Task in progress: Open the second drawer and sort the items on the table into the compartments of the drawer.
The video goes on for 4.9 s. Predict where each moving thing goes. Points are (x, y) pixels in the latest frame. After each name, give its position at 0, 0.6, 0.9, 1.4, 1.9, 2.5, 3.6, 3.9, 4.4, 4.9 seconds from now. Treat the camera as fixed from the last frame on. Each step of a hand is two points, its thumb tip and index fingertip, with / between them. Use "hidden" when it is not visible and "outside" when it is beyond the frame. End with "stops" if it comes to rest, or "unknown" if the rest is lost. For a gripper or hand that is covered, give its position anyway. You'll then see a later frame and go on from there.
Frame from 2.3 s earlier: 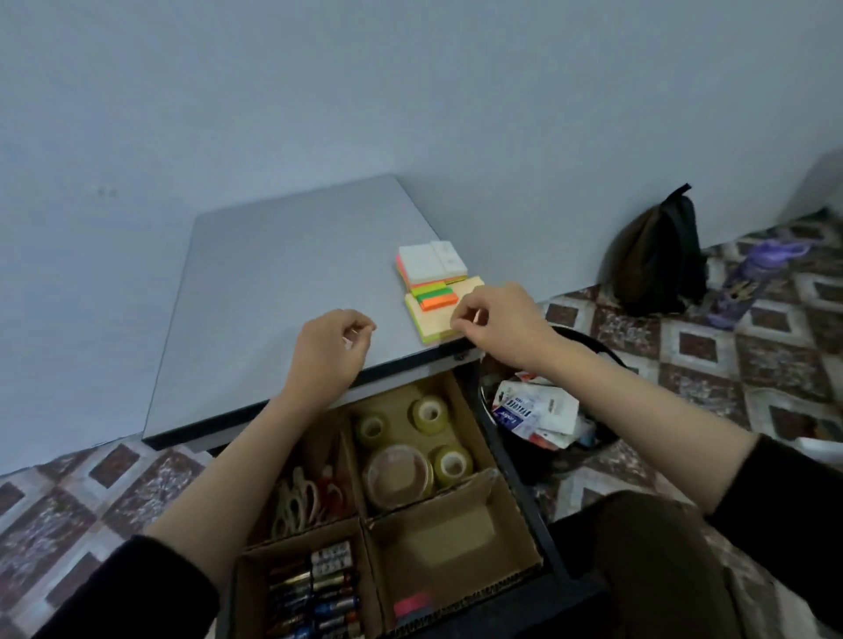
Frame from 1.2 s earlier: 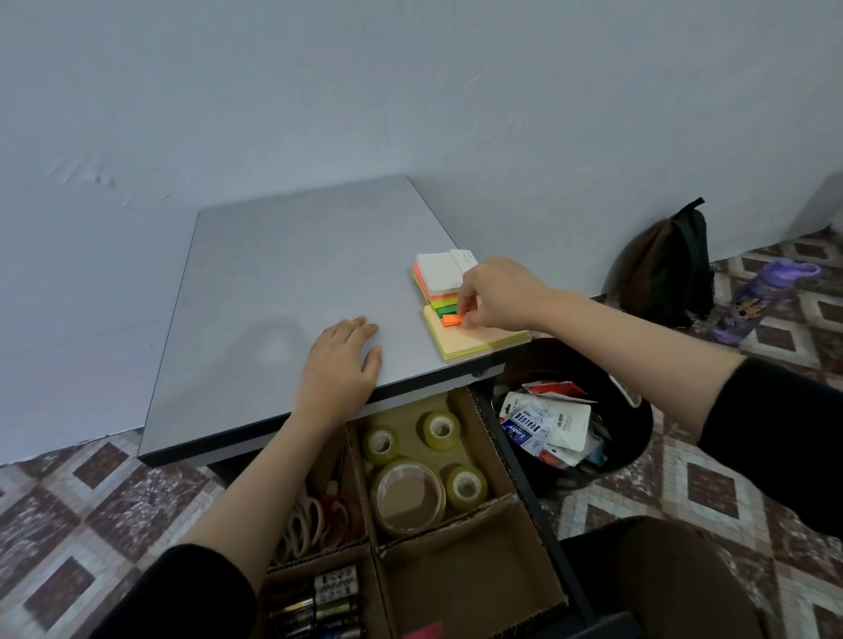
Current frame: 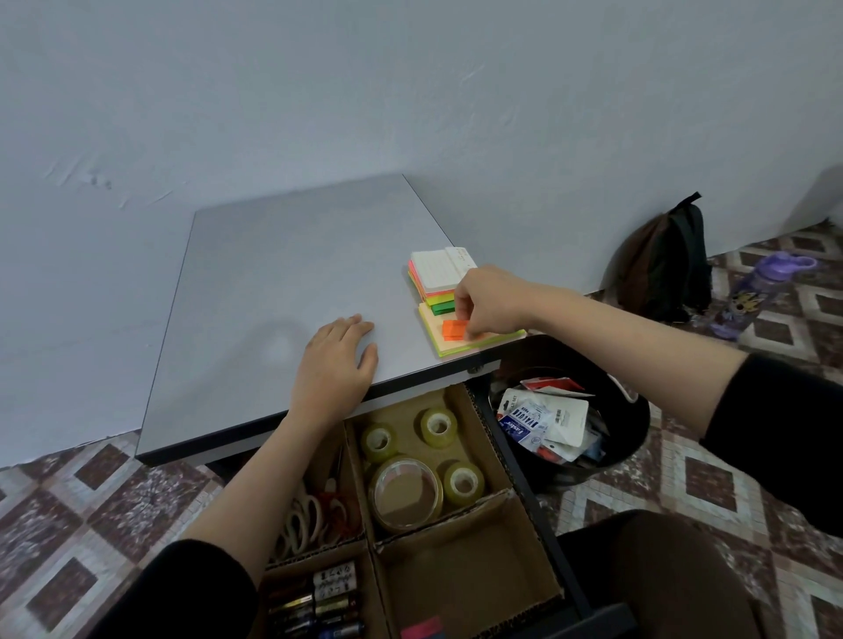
orange sticky tabs: (453, 329) (463, 325) (461, 324) (485, 281) (482, 280) (481, 283) (479, 286) (480, 288) (482, 337) (447, 569)
green sticky tabs: (443, 307) (443, 307) (443, 307) (454, 306) (453, 307) (452, 307) (458, 326) (461, 327) (446, 353) (388, 499)
left hand: (369, 342)/(368, 319) (369, 342)/(367, 319) (369, 343)/(368, 320) (447, 314)/(440, 301) (446, 311)/(443, 304) (451, 303)/(448, 286) (452, 310)/(456, 308) (451, 316)/(454, 312) (434, 348)/(443, 338) (375, 504)/(383, 489)
right hand: (463, 331)/(456, 323) (466, 320)/(461, 316) (462, 316)/(457, 313) (499, 288)/(489, 284) (492, 287)/(486, 284) (493, 290)/(483, 286) (496, 295)/(482, 287) (498, 295)/(482, 286) (497, 357)/(486, 340) (464, 562)/(451, 557)

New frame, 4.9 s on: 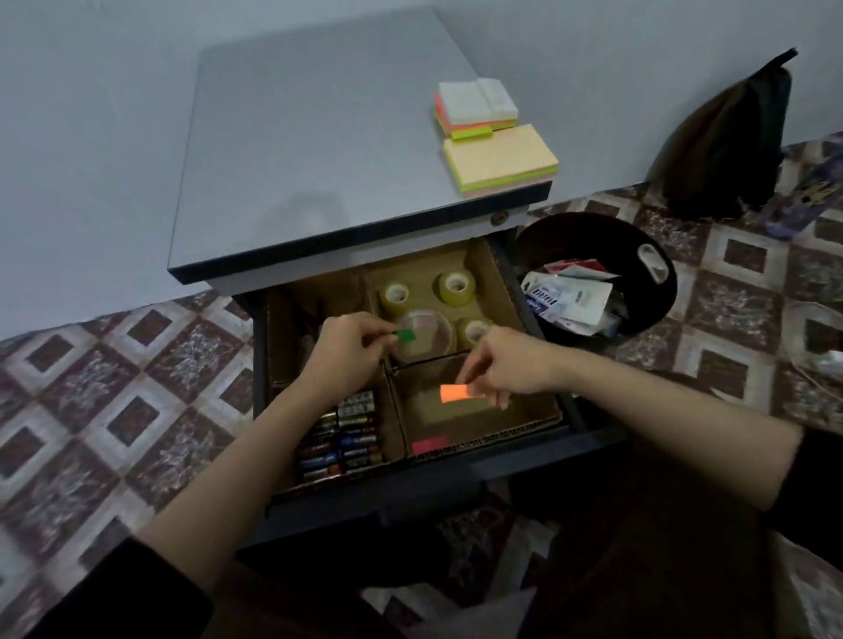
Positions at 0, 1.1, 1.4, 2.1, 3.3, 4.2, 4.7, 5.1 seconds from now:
orange sticky tabs: (456, 393) (423, 435) stops
green sticky tabs: (404, 336) (409, 313) (395, 304) (397, 303) (448, 426) (447, 421) (447, 419) (441, 421)
left hand: (392, 333)/(400, 324) (395, 314)/(398, 308) (388, 311)/(386, 306) (388, 309)/(388, 305) (435, 412)/(436, 408) (427, 393)/(432, 398) (432, 395)/(458, 387) (436, 400)/(453, 402)
right hand: (472, 387)/(460, 385) (427, 423)/(422, 421) (429, 419)/(419, 422) (450, 407)/(438, 403) (487, 300)/(489, 266) (483, 304)/(483, 271) stops

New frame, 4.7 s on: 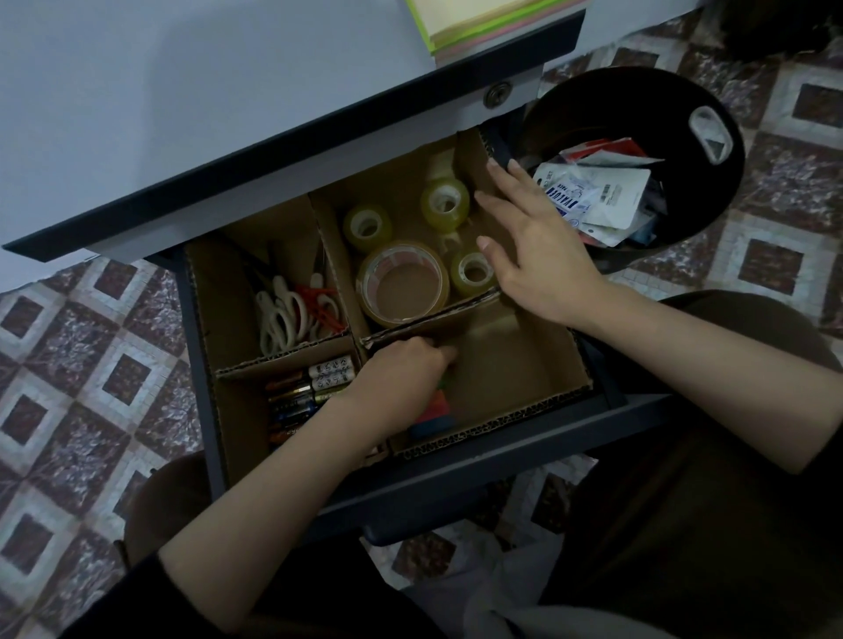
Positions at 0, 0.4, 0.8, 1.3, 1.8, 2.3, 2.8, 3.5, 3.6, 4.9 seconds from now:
green sticky tabs: (445, 379) (437, 382) (430, 385) (420, 388) stops
left hand: (422, 358)/(455, 340) (428, 363)/(451, 357) (427, 363)/(447, 360) (430, 342)/(453, 336) (386, 188)/(391, 200) outside outside outside outside (333, 32)/(327, 12)
right hand: (479, 234)/(478, 187) (479, 235)/(478, 191) (479, 233)/(476, 191) (481, 228)/(482, 174) (486, 137)/(490, 146) outside outside outside outside outside

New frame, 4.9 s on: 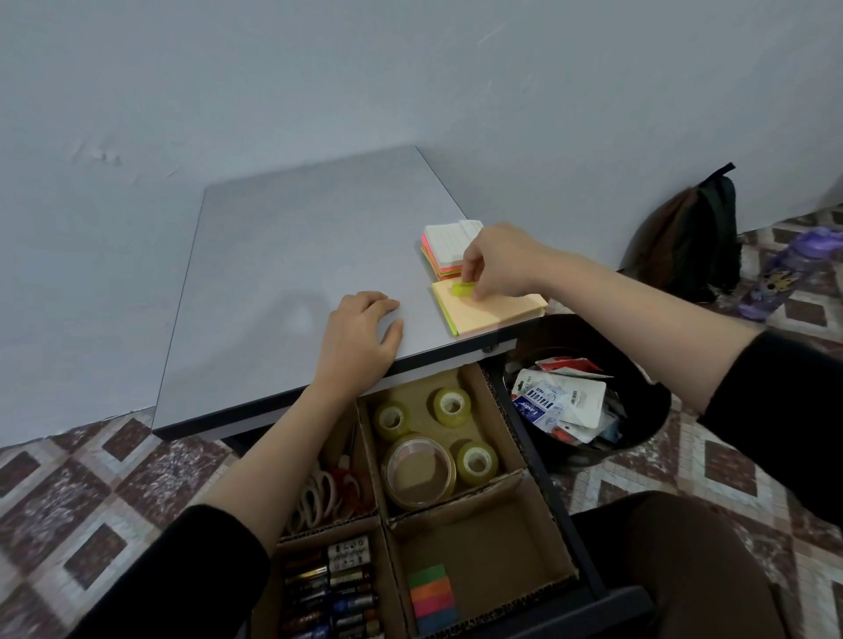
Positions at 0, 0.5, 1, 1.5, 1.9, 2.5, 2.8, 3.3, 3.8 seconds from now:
yellow sticky tabs: (462, 289) (455, 353) (431, 556) (417, 561) (415, 565) (424, 560) stops
left hand: (397, 315)/(392, 301) (401, 388)/(408, 378) (383, 487)/(370, 446) stops
right hand: (475, 285)/(463, 283) (466, 355)/(459, 352) (439, 547)/(426, 543) (433, 549)/(432, 557) (428, 548)/(422, 549) (437, 546)/(426, 545) (454, 541)/(440, 538) (450, 572)/(420, 541) (443, 572)/(417, 540)

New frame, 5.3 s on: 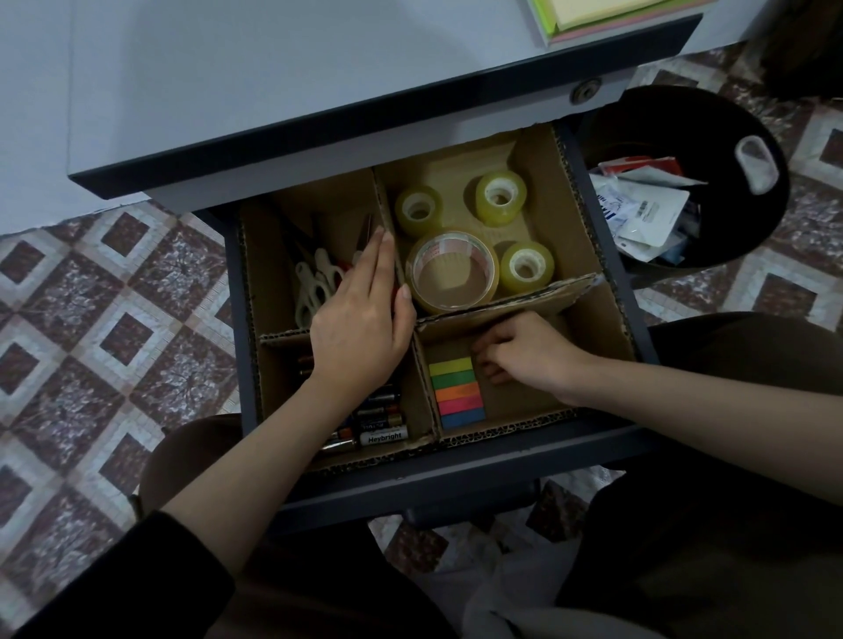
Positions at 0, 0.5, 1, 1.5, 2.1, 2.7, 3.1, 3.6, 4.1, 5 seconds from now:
peach and green sticky note pads: (613, 13) (613, 13) (613, 13) (613, 13) outside outside outside outside outside outside
left hand: (407, 274)/(388, 240) (406, 272)/(388, 242) (407, 285)/(391, 240) (437, 206)/(417, 216) (608, 21)/outside (622, 33)/outside outside (580, 56)/outside (572, 62)/outside (600, 37)/outside
right hand: (484, 349)/(467, 354) (492, 355)/(466, 338) (489, 345)/(467, 332) (568, 265)/(562, 293) outside outside outside outside (686, 13)/outside (679, 33)/outside

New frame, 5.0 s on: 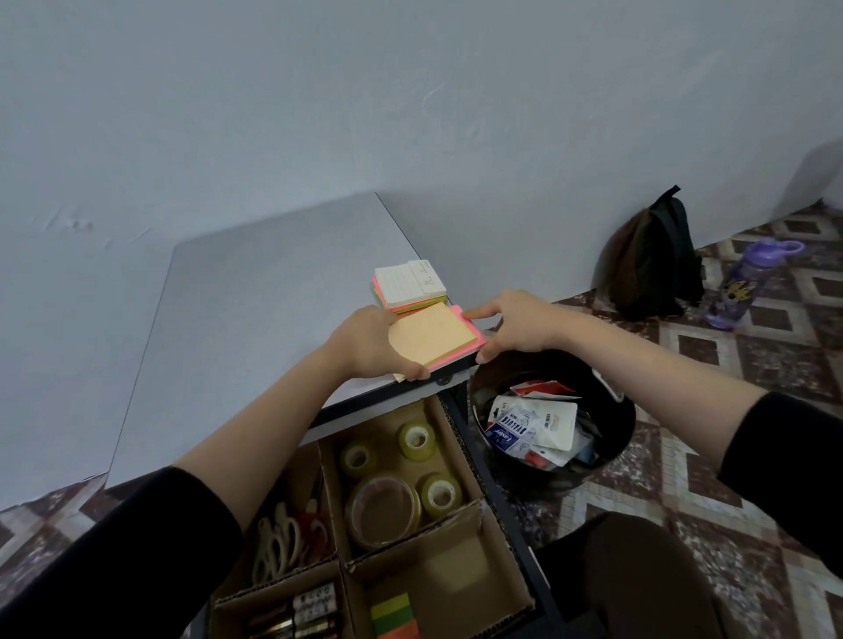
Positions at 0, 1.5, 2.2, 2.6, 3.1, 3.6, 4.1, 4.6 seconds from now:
peach and green sticky note pads: (425, 336) (393, 343) (367, 354) (365, 360) (384, 485) (447, 582) (469, 587) (474, 595)
pink sticky note pad: (461, 345) (426, 360) (441, 343) (438, 346) (447, 363) (421, 483) (407, 490) (405, 492)
left hand: (432, 365)/(408, 327) (396, 372)/(370, 341) (372, 385)/(346, 347) (368, 394)/(344, 360) (375, 549)/(365, 464) (441, 616)/(432, 548) (473, 617)/(458, 547) (475, 594)/(458, 541)
right hand: (473, 357)/(456, 308) (433, 372)/(411, 304) (461, 366)/(439, 309) (446, 375)/(433, 316) (447, 400)/(471, 355) (412, 502)/(399, 463) (397, 503)/(387, 474) (399, 510)/(386, 477)

